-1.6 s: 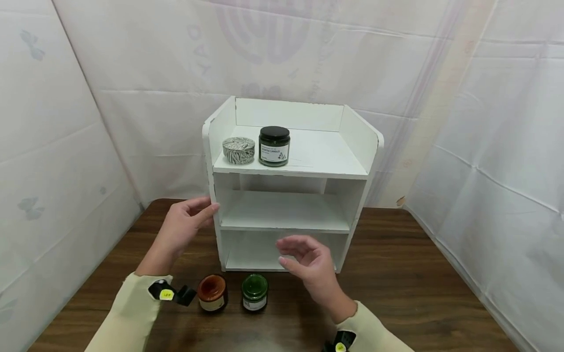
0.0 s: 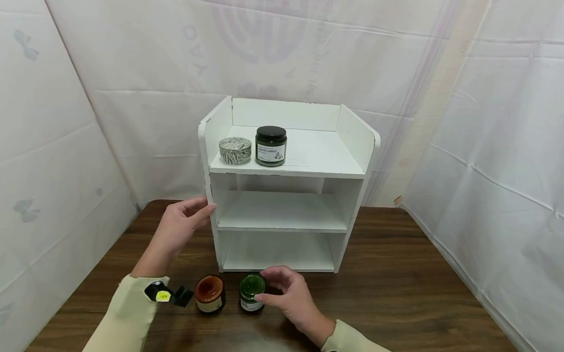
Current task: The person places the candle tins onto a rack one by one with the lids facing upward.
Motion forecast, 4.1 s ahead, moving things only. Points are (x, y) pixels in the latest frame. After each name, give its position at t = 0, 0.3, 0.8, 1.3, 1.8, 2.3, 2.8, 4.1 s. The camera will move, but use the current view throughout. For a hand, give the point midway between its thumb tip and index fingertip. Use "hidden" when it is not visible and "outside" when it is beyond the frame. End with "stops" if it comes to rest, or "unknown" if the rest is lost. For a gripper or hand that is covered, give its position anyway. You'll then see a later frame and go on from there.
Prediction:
right hand: (251, 286) (247, 289) (245, 289) (242, 291) stops

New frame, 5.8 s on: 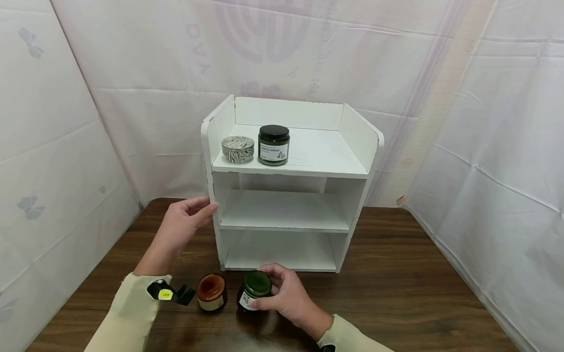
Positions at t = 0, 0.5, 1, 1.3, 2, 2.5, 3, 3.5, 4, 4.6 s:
green glass candle jar with black lid: (255, 291) (255, 290) (255, 289) (256, 288) (256, 286) (256, 285) (254, 286) (255, 282) stops
right hand: (245, 289) (246, 288) (248, 288) (248, 287) (248, 284) (248, 283) (248, 283) (251, 282) (251, 280) (253, 278)

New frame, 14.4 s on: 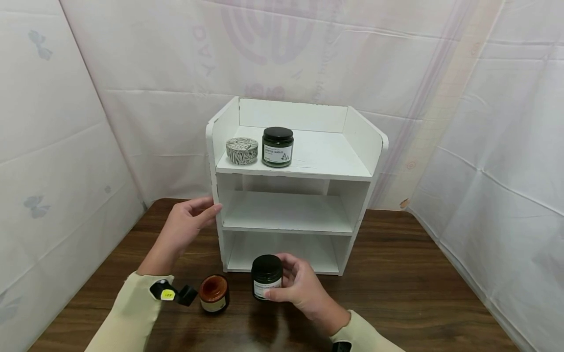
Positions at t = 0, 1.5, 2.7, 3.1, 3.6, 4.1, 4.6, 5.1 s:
green glass candle jar with black lid: (267, 277) (276, 270) (285, 258) (289, 253) (294, 245) (299, 236) (300, 230) (302, 221)
right hand: (256, 277) (265, 270) (274, 258) (278, 254) (283, 246) (288, 236) (289, 229) (292, 220)

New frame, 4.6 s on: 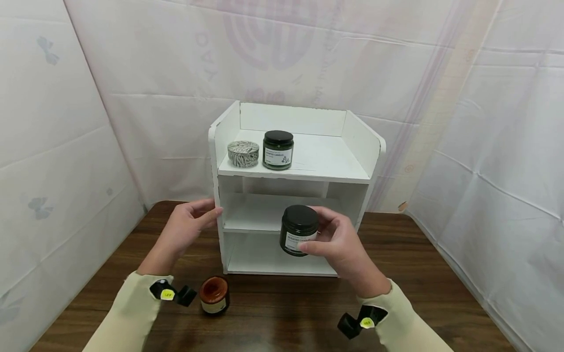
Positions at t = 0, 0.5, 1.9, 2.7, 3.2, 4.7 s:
green glass candle jar with black lid: (300, 231) (302, 222) (310, 198) (311, 187) (310, 181) (316, 157)
right hand: (289, 230) (292, 220) (302, 196) (302, 185) (303, 179) (308, 154)

